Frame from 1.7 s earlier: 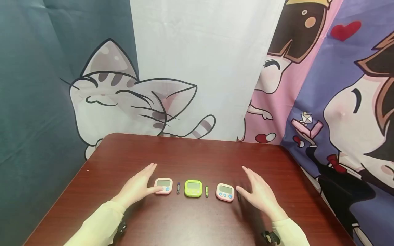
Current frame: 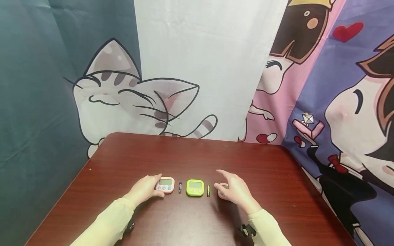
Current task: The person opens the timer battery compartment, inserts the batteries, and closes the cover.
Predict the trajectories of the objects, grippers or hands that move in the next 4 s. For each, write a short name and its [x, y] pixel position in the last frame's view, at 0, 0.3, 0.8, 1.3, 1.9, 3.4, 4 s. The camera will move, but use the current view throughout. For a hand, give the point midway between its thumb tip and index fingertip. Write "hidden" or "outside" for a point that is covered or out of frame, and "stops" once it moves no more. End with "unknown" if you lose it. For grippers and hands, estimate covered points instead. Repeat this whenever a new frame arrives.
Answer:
right hand: [215, 179] [209, 179] [199, 179] [187, 182] [179, 182] [169, 187] [169, 190]

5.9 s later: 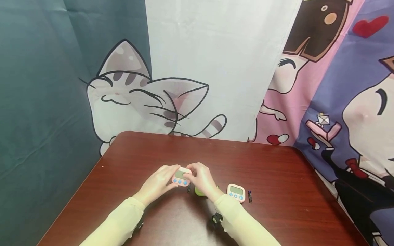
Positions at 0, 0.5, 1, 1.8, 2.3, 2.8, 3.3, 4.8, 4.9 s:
pink digital timer: [181, 177] [182, 176] [183, 172] [183, 170] [184, 170] [183, 170] [181, 167] [182, 175] [183, 177]
left hand: [178, 178] [178, 176] [179, 170] [178, 167] [180, 168] [181, 167] [179, 167] [177, 173] [178, 173]

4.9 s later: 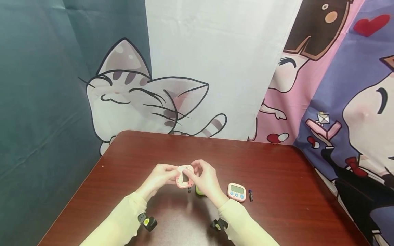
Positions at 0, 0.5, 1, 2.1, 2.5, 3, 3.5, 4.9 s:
right hand: [187, 170] [187, 180] [186, 185] [185, 186] [185, 188] [185, 187] stops

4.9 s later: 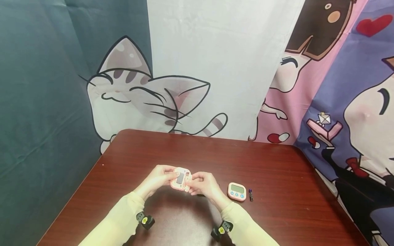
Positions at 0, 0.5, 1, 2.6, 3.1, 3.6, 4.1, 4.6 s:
pink digital timer: [180, 178] [178, 179] [172, 178] hidden [175, 179] [174, 177] stops
pink battery cover: [188, 182] [188, 184] [182, 209] [182, 217] stops
left hand: [179, 174] [176, 174] [169, 174] unknown
right hand: [186, 183] [190, 178] [181, 203] [182, 212] [182, 211] [188, 188] stops

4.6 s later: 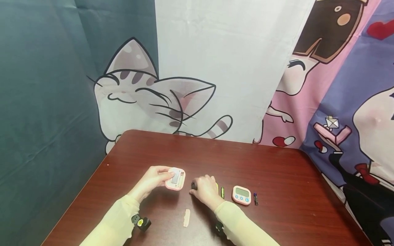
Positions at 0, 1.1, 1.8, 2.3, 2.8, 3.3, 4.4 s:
pink digital timer: [175, 178] [175, 179] [180, 181] [181, 181] [182, 180] [182, 180] [182, 183]
dark blue battery: [193, 185] [192, 183] [195, 173] [193, 179] [192, 180] stops
left hand: [173, 174] [172, 175] [178, 177] [179, 176] [180, 176] [180, 176] [181, 179]
right hand: [191, 191] [191, 185] [193, 174] [194, 179] [191, 183] [188, 188] [187, 193]

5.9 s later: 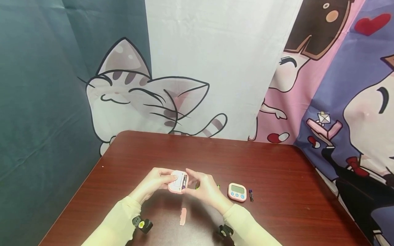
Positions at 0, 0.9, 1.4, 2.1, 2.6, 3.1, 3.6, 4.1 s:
right hand: [183, 182] [185, 185] [186, 186] [186, 186] [185, 183] [185, 201] [181, 214] [184, 217]

